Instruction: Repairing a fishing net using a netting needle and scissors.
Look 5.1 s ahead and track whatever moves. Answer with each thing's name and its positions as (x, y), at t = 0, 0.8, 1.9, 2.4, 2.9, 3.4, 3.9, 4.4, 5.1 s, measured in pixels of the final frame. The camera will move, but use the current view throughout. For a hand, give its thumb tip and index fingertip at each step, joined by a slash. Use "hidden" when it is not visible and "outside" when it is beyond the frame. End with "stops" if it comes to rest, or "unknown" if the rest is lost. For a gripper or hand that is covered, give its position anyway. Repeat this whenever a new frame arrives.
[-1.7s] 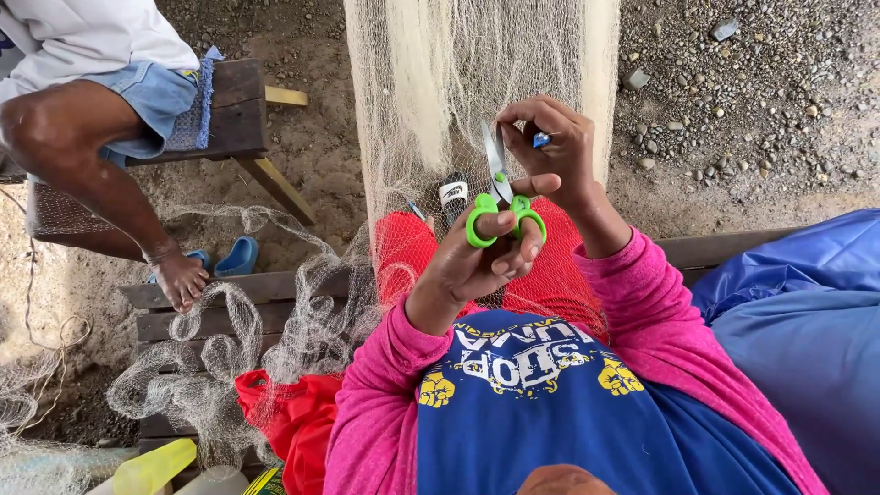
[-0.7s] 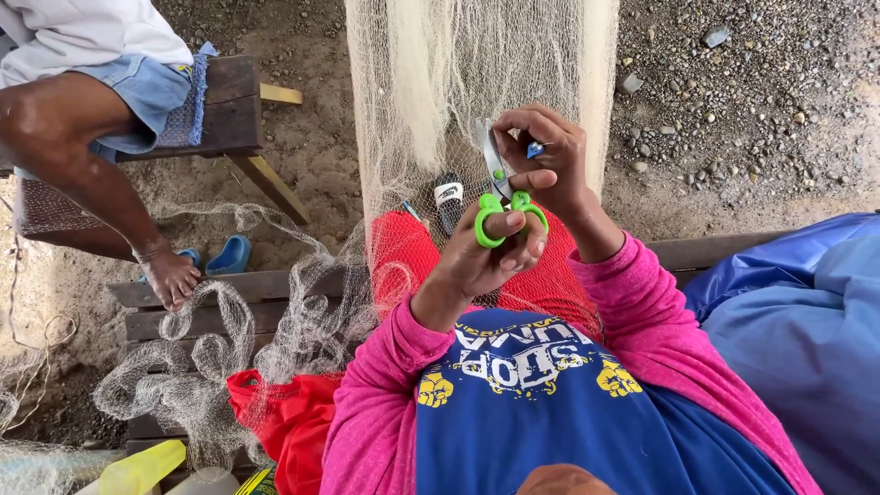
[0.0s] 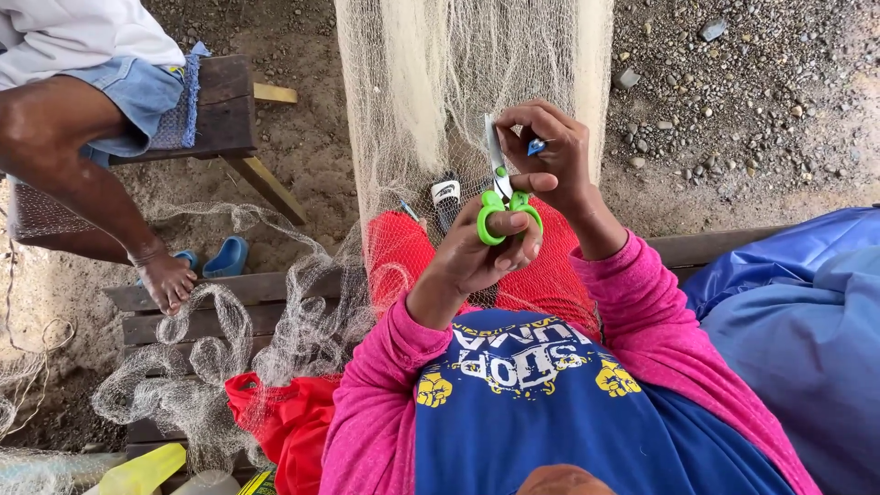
green-handled scissors: (503, 186) (465, 189) (478, 163) (383, 220) (359, 286) (319, 339) (334, 348) hidden hidden
blue netting needle: (535, 146) (569, 126) (574, 126) (564, 128) (557, 107) (533, 115) (533, 173) (359, 207) (323, 217)
white fishing net: (472, 124) (480, 114) (485, 109) (484, 112) (477, 127) (460, 160) (480, 153) (471, 122) (488, 101)
left hand: (525, 213)/(543, 205) (453, 198)/(464, 160) (462, 183)/(478, 139) (396, 234)/(371, 206) (359, 302)/(345, 275) (317, 362)/(297, 348) (305, 314)/(304, 310) (356, 217)/(375, 194) (296, 229)/(330, 213)
right hand: (500, 126)/(500, 124) (525, 140)/(533, 131) (522, 150)/(527, 139) (521, 126)/(527, 127) (513, 110)/(518, 112) (493, 114)/(497, 113) (498, 134)/(493, 137) (375, 196)/(372, 156) (428, 69)/(449, 41)

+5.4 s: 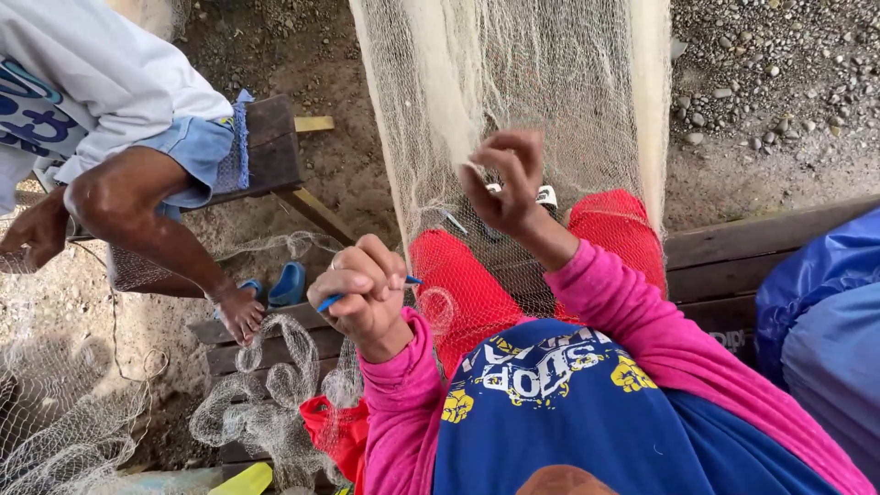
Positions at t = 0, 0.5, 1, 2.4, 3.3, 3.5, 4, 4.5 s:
blue netting needle: (369, 292) (375, 317) (386, 311) (491, 188) (479, 184) (471, 178) (494, 180) (496, 186)
white fishing net: (520, 124) (501, 136) (495, 146) (524, 127) (519, 117) (512, 116) (511, 126) (513, 127)
left hand: (339, 315)/(368, 286) (359, 343)/(390, 312) (388, 327)/(423, 286) (538, 187)/(538, 179) (514, 169)/(520, 166) (497, 171)/(510, 160) (541, 174)/(537, 175) (519, 174)/(521, 178)
right hand: (467, 165)/(471, 164) (480, 150)/(482, 155) (506, 161)/(511, 159) (544, 188)/(559, 182) (544, 178)/(536, 175) (550, 175)/(542, 170) (560, 179)/(547, 181) (545, 181)/(534, 181)

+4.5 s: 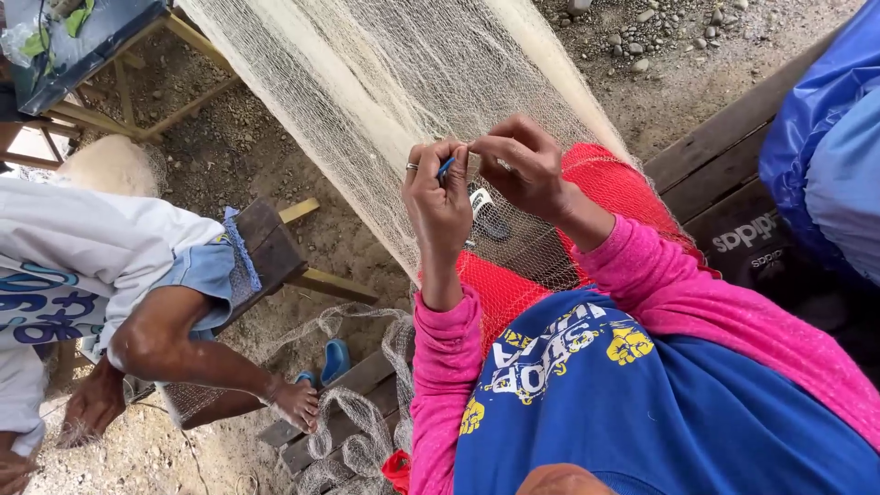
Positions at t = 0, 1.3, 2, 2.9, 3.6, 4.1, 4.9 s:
blue netting needle: (444, 170) (437, 181) hidden (436, 174) (478, 204) (483, 281) (472, 261)
left hand: (458, 150)/(463, 153) (457, 164)/(460, 164) (463, 243)/(462, 208) (440, 174)/(444, 164) (490, 228)/(492, 235) (480, 284)/(486, 275) (490, 266)/(500, 255)
right hand: (483, 145)/(471, 149) (481, 149)/(467, 161) (484, 145)/(479, 156) (472, 156)/(470, 157) (469, 166)/(458, 165) (466, 138)/(459, 140) (457, 137)/(459, 135)

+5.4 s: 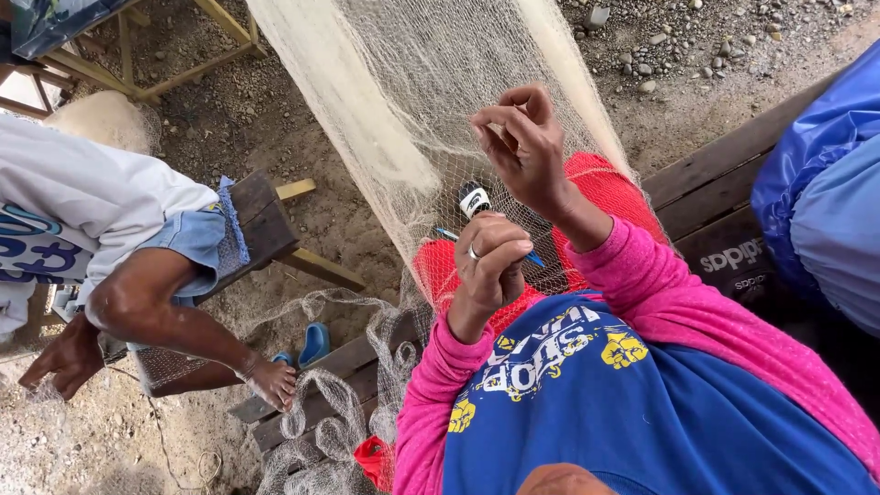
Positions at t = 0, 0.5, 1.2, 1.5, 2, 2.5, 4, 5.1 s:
blue netting needle: (495, 247) (505, 250) (455, 155) (454, 154) (476, 144) (441, 138) (418, 209) (506, 276)
left hand: (515, 248)/(526, 244) (522, 250)/(534, 248) (446, 172)/(451, 155) (449, 167)/(454, 153) (471, 158)/(479, 130) (429, 139)/(438, 123) (483, 219)/(488, 222) (570, 304)/(571, 310)
right hand: (478, 124)/(477, 120) (479, 133)/(481, 134) (489, 140)/(491, 143) (486, 142)/(490, 145) (473, 148)/(480, 152) (468, 151)/(472, 151) (460, 173)/(470, 170) (473, 172)/(481, 176)

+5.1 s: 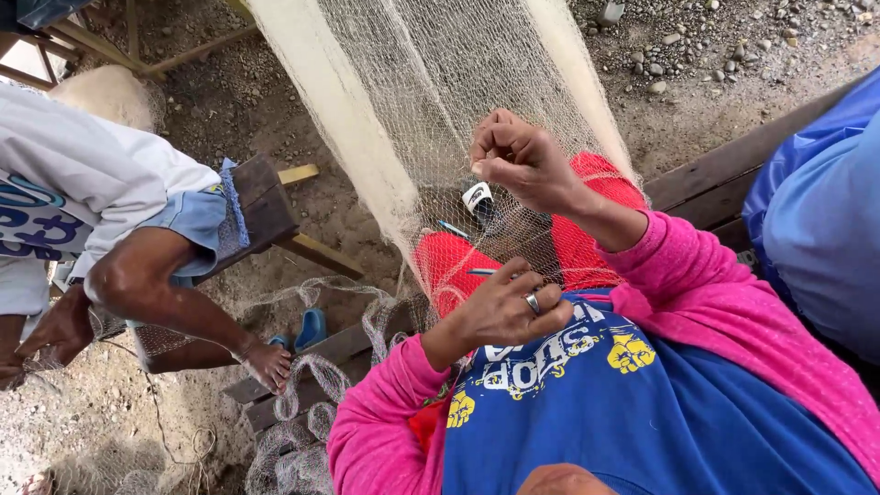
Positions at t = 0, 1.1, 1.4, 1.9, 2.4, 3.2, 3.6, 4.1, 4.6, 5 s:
blue netting needle: (502, 274) hidden hidden (476, 163) (484, 161) (554, 255) hidden hidden hidden hidden
white fishing net: (454, 110) (459, 104) (460, 109) (467, 98) (467, 90) (463, 97) (459, 97) (458, 98) (449, 101) (451, 108)
left hand: (564, 306)/(565, 311) (432, 313)/(448, 314) (555, 318)/(587, 320) (470, 180)/(472, 164) (479, 176)/(482, 161) (594, 282)/(603, 286) (567, 276)/(576, 273) (562, 280)/(574, 272) (541, 291)/(555, 277) (536, 316)/(546, 307)
right hand: (474, 167)/(483, 172) (506, 140)/(506, 143) (508, 149)/(509, 143) (514, 141)/(503, 145) (515, 143)/(502, 149) (511, 135)/(499, 147) (510, 158)/(509, 156) (510, 155)/(511, 158) (517, 146)/(511, 149) (497, 156)/(498, 162)

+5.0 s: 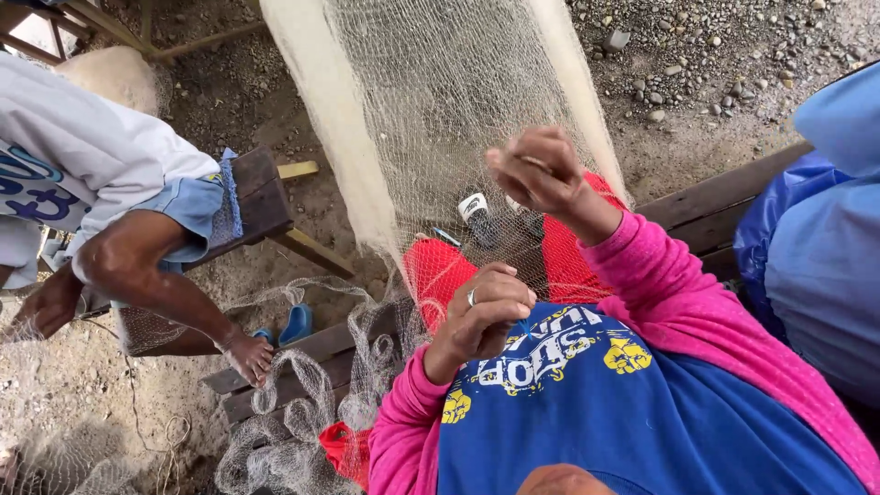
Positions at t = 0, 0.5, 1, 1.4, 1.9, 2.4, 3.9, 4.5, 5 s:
blue netting needle: hidden (481, 310) (402, 270) (390, 278) (381, 209) (384, 210) (447, 145) (423, 181) (419, 198)
white fishing net: (454, 110) (460, 112) (466, 132) (463, 131) (462, 123) (458, 122) (463, 105) (465, 121) (461, 127)
left hand: (520, 320)/(531, 312) (482, 316)/(496, 306) (388, 283)/(395, 269) (392, 276)/(400, 265) (366, 208)/(368, 197) (367, 206)/(369, 194) (479, 130)/(480, 128) (437, 144)/(440, 145) (436, 167)/(437, 164)
right hand: (495, 161)/(496, 167) (507, 142)/(503, 140) (484, 141)/(480, 132) (479, 104)/(481, 94) (563, 90)/(559, 83) (544, 96)/(532, 106) (554, 99)/(533, 114) (468, 150)/(456, 141) (445, 165)/(450, 152)

